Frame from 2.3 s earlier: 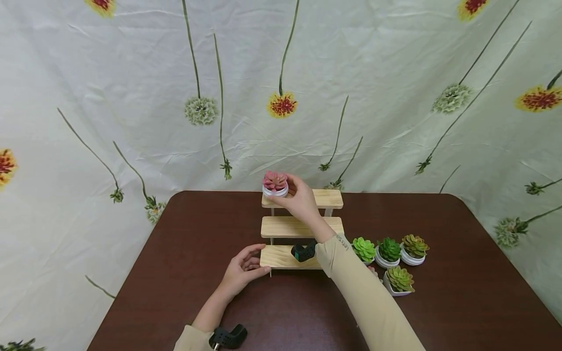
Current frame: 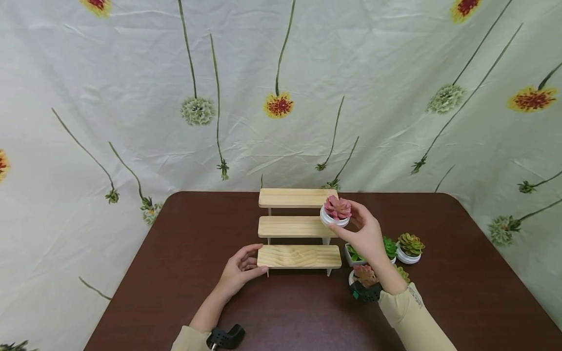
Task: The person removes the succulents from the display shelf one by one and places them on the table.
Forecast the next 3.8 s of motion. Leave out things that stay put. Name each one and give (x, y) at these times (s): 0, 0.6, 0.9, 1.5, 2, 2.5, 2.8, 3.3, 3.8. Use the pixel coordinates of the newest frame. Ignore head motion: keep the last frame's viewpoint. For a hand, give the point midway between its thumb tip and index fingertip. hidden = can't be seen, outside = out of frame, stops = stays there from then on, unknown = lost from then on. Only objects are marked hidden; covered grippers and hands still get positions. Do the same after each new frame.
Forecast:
pink succulent in round white pot: (335, 212) (354, 222) (363, 227) (386, 236) (402, 245) (416, 254) (425, 260) (431, 268) (430, 271)
right hand: (325, 213) (343, 223) (353, 228) (375, 236) (391, 247) (405, 254) (413, 260) (418, 267) (419, 271)

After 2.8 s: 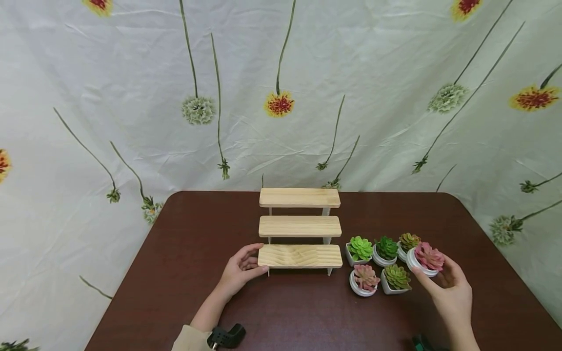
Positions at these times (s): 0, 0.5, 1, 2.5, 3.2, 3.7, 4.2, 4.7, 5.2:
pink succulent in round white pot: (426, 259) (432, 268) (432, 270) (428, 277) stops
right hand: (414, 260) (420, 267) (420, 271) (417, 277) (414, 277) (413, 277) (413, 276) (412, 272) (409, 268)

